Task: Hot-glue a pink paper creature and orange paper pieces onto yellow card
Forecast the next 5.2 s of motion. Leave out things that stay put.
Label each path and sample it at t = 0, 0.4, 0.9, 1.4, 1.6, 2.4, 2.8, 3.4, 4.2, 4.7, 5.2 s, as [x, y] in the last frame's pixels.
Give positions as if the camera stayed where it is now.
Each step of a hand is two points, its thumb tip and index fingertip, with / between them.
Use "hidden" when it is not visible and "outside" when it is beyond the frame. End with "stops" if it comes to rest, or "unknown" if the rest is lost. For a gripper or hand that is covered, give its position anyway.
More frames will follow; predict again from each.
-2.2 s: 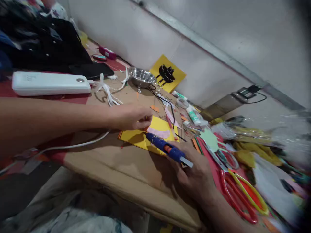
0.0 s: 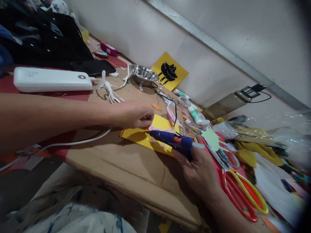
blue hot glue gun: [174, 141] [174, 143] [174, 144] [174, 143] [174, 143] [175, 143] [175, 146] [177, 148] [176, 148] [177, 149] [177, 151]
left hand: [147, 124]/[146, 125] [148, 124]/[146, 125] [148, 125]/[146, 126] [147, 128]/[148, 133] [143, 126]/[148, 132] [142, 127]/[146, 135] [139, 128]/[147, 137] [138, 129]/[146, 138] [139, 128]/[146, 137] [137, 129]/[146, 139] [136, 130]/[145, 140]
right hand: [175, 148]/[172, 144] [175, 151]/[171, 146] [174, 152]/[171, 147] [175, 151]/[172, 146] [174, 150]/[172, 144] [175, 151]/[173, 146] [176, 154]/[174, 147] [177, 156]/[174, 150] [176, 155]/[173, 147] [177, 156]/[174, 150] [177, 157]/[172, 150]

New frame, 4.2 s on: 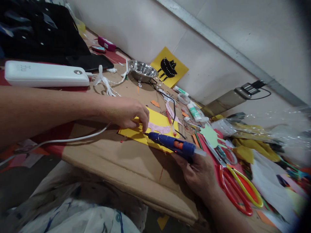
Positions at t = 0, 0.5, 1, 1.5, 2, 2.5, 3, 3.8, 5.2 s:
blue hot glue gun: [174, 144] [175, 146] [175, 147] [175, 150] [189, 145] [194, 142] [195, 141] [206, 132] [198, 132]
left hand: [137, 125]/[144, 134] [135, 126]/[144, 136] [134, 127]/[143, 137] [134, 127]/[144, 138] [135, 129]/[142, 138] [135, 124]/[144, 137] [134, 124]/[143, 139] [132, 124]/[143, 139] [157, 124]/[157, 129]
right hand: [174, 152]/[171, 144] [175, 153]/[172, 146] [175, 154]/[170, 147] [175, 157]/[169, 148] [182, 153]/[181, 146] [185, 151]/[183, 144] [186, 150]/[183, 143] [198, 140]/[193, 141] [195, 141]/[192, 134]

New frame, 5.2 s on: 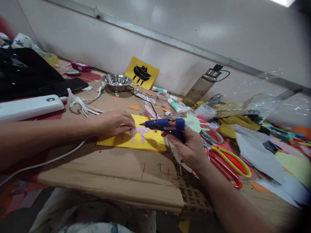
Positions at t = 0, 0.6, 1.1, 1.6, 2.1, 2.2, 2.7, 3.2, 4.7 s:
blue hot glue gun: [168, 125] [172, 121] [178, 116] [177, 116] [176, 116] [176, 116] [176, 116] [175, 116] [197, 111]
left hand: [132, 128]/[135, 132] [132, 129]/[136, 127] [124, 119]/[127, 116] [125, 128]/[128, 116] [121, 126]/[121, 119] [121, 124]/[122, 117] [119, 118]/[118, 116] [124, 123]/[121, 117] [154, 108]/[153, 109]
right hand: [167, 135]/[164, 128] [170, 131]/[169, 127] [174, 123]/[177, 123] [172, 123]/[177, 124] [172, 122]/[175, 125] [172, 123]/[174, 124] [172, 123]/[174, 124] [171, 123]/[173, 125] [193, 114]/[191, 117]

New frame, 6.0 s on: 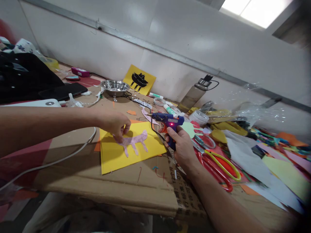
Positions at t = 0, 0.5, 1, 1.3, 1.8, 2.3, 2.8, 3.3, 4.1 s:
blue hot glue gun: [170, 120] [168, 121] [167, 121] [169, 120] [168, 120] [168, 121] [188, 115] [187, 118] [148, 142]
yellow card with pink paper creature: [132, 143] [132, 145] [133, 147] [131, 144] [135, 152] [136, 154] [135, 131] [131, 132] [133, 131]
left hand: [121, 142]/[123, 135] [120, 142]/[123, 136] [126, 146]/[131, 144] [122, 142]/[127, 140] [126, 148]/[135, 155] [133, 150]/[133, 158] [134, 129]/[136, 129] [134, 129]/[133, 129] [126, 126]/[129, 122]
right hand: [166, 127]/[168, 129] [165, 128]/[167, 129] [164, 127]/[166, 130] [165, 127]/[166, 129] [164, 127]/[166, 129] [165, 127]/[167, 128] [180, 122]/[185, 124] [178, 127]/[181, 128] [153, 148]/[147, 138]

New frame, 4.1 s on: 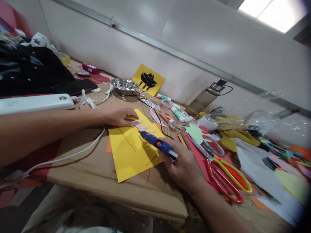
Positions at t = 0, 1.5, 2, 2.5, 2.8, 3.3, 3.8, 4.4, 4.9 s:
blue hot glue gun: [158, 144] [143, 142] [141, 142] [140, 141] [141, 142] [139, 141] [137, 140] [138, 142] [138, 142]
left hand: [135, 125]/[138, 122] [130, 126]/[134, 126] stops
right hand: [163, 151]/[158, 140] [153, 148]/[146, 138] [149, 148]/[142, 135] [148, 148]/[140, 134] [149, 149]/[142, 134] [149, 147]/[140, 134] [146, 146]/[138, 132] [148, 147]/[139, 135] [148, 147]/[139, 135]

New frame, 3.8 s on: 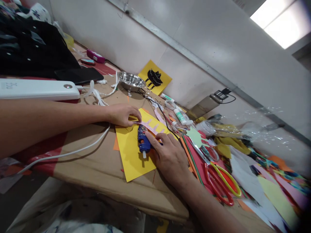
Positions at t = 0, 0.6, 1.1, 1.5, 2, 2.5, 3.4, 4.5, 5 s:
blue hot glue gun: [143, 139] [144, 141] [145, 142] [148, 144] [145, 144] [149, 148] [151, 148] [148, 147] [141, 142]
right hand: [152, 146]/[145, 132] [154, 147]/[146, 134] [155, 147]/[147, 134] [159, 150]/[151, 138] [158, 152]/[149, 137] [160, 157]/[154, 141] [162, 157]/[155, 142] [160, 155]/[154, 141] [153, 148]/[145, 135]

